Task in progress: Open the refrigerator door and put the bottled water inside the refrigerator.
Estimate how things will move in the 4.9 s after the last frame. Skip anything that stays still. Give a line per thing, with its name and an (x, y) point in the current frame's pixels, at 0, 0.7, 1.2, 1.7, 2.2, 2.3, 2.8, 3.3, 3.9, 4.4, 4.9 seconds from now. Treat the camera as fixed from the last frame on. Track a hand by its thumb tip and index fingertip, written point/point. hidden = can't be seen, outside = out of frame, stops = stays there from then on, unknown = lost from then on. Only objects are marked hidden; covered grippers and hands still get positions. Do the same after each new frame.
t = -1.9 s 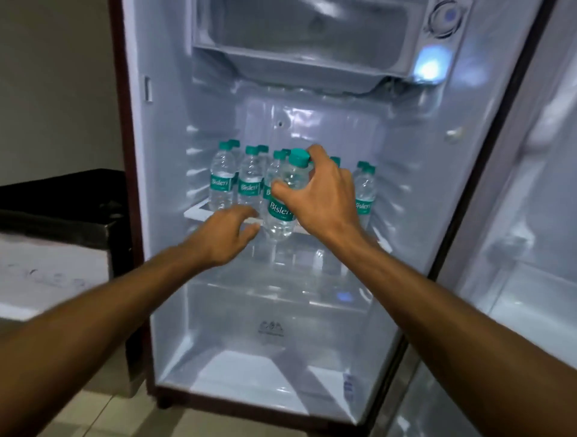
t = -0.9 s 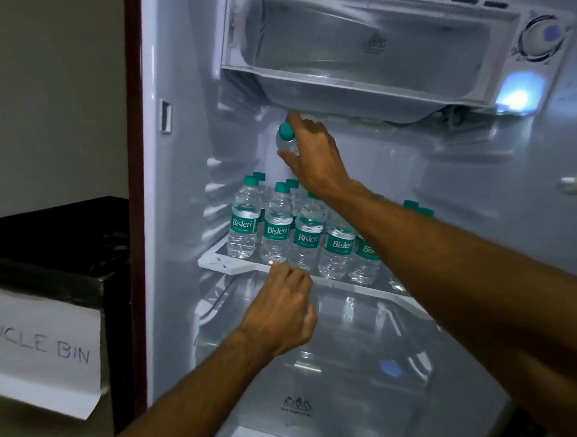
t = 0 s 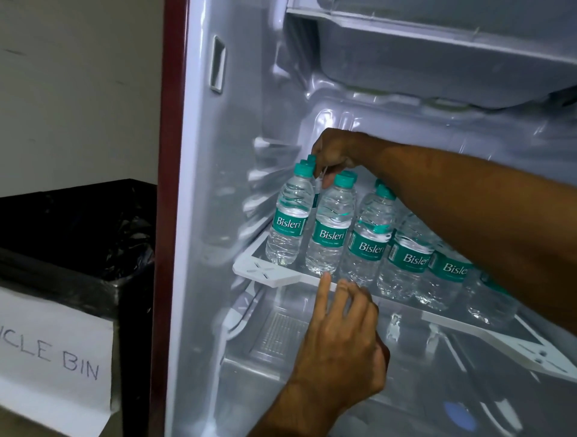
left hand: (368, 341)/(361, 300) (369, 338)/(362, 302) (376, 336)/(368, 299) (273, 428)/(293, 346) unknown
right hand: (313, 181)/(315, 171) (313, 175)/(315, 170) (347, 137)/(355, 137) (296, 265)/(291, 253) outside unknown

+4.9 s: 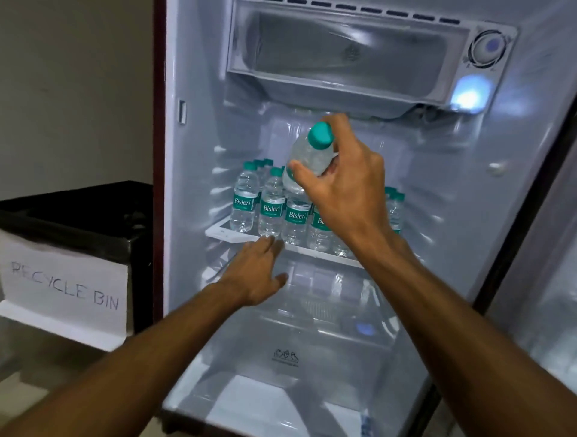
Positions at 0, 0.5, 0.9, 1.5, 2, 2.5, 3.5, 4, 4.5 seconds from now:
small Bisleri water bottle with teal cap: (307, 162) (292, 140) (284, 155) (290, 181) (291, 183) (292, 177) stops
left hand: (289, 272)/(281, 235) (286, 265)/(283, 236) (288, 257)/(281, 243) (285, 262)/(279, 252) (284, 262)/(278, 252) (284, 264)/(280, 252) (86, 387)/(105, 308) outside outside
right hand: (290, 159)/(317, 131) (289, 152)/(293, 124) (278, 157)/(288, 138) (289, 170)/(296, 172) (293, 176)/(296, 175) (285, 157)/(302, 153) (116, 321)/(118, 311) outside outside

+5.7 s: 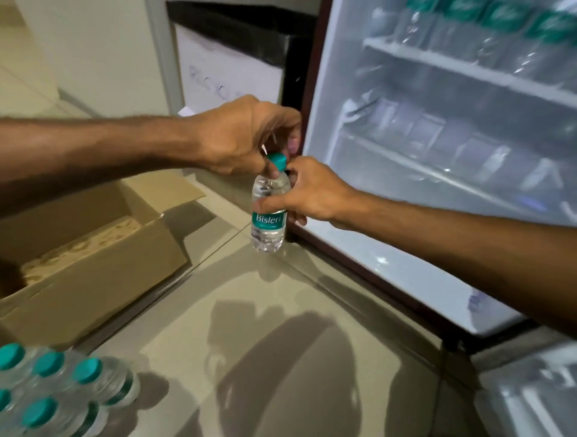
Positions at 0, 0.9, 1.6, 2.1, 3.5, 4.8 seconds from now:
small Bisleri water bottle with teal cap: (270, 205) outside outside outside outside hidden
left hand: (280, 178)/(292, 152) (474, 79)/(475, 43) (480, 88)/(482, 58) (496, 80)/(489, 55) (503, 72)/(486, 57) (477, 91)/(489, 43)
right hand: (255, 209)/(269, 197) outside outside outside outside outside

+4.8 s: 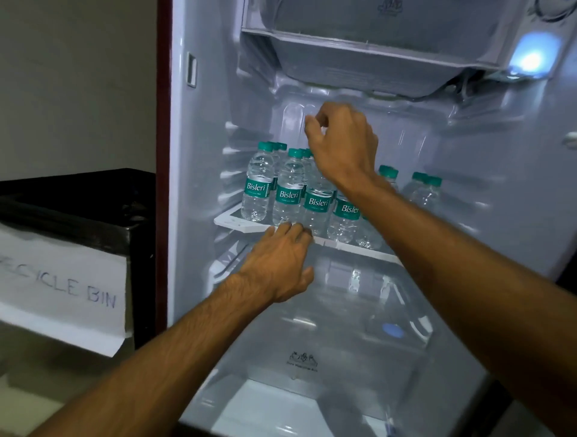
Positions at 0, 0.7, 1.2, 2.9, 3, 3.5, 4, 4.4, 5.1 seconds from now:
small Bisleri water bottle with teal cap: hidden hidden hidden outside (132, 436) (285, 237) (368, 120) (357, 128) (360, 156)
left hand: (317, 265)/(313, 225) (81, 420)/(94, 322) outside (82, 413)/(129, 374) (96, 366)/(144, 331) (247, 254)/(264, 225) (336, 272)/(325, 232) (339, 267)/(328, 233) (339, 277)/(331, 238)
right hand: (313, 115)/(318, 131) (97, 341)/(112, 325) outside outside (107, 435)/(131, 393) (266, 221)/(284, 180) (347, 130)/(369, 92) (351, 144)/(353, 109) (363, 161)/(362, 144)

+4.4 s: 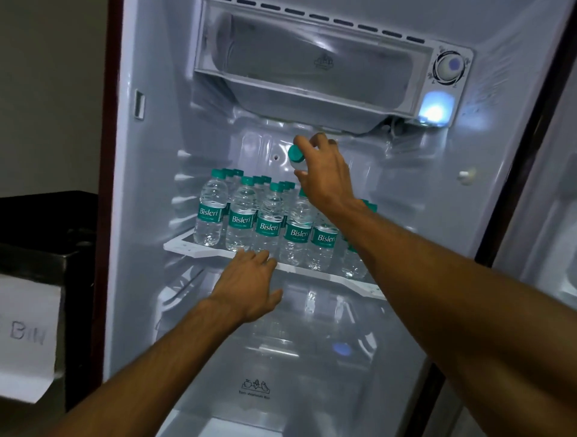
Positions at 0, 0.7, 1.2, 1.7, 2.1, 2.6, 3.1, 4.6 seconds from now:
small Bisleri water bottle with teal cap: (300, 160) (310, 183) (309, 194) (313, 197) (311, 201) hidden hidden hidden
left hand: (286, 288)/(277, 256) (286, 299)/(280, 260) (279, 307)/(274, 276) (279, 305)/(274, 275) (285, 288)/(279, 263) (285, 294)/(276, 256) (146, 348)/(153, 291) unknown
right hand: (297, 174)/(297, 144) (313, 188)/(312, 173) (312, 193)/(309, 193) (314, 198)/(308, 196) (317, 191)/(306, 190) (316, 152)/(325, 148) (185, 212)/(179, 201) unknown

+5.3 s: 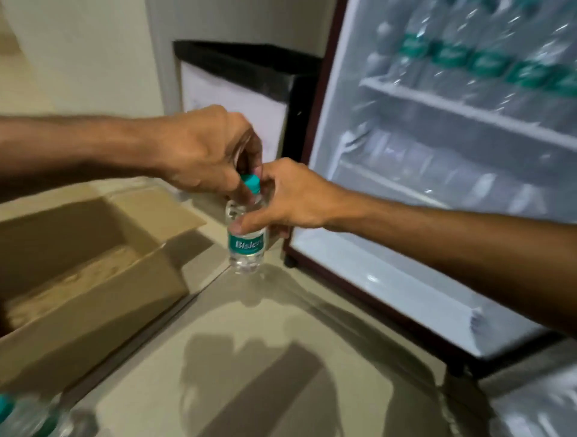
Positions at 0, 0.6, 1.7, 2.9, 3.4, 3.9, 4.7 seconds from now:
small Bisleri water bottle with teal cap: (247, 225) outside outside outside outside hidden hidden
left hand: (260, 195)/(261, 176) (474, 71)/(453, 80) (525, 127)/(506, 110) (520, 129)/(507, 116) (515, 130)/(505, 114) (498, 139)/(500, 97) (266, 199)/(278, 139)
right hand: (239, 222)/(248, 202) outside outside outside outside outside (297, 129)/(297, 134)

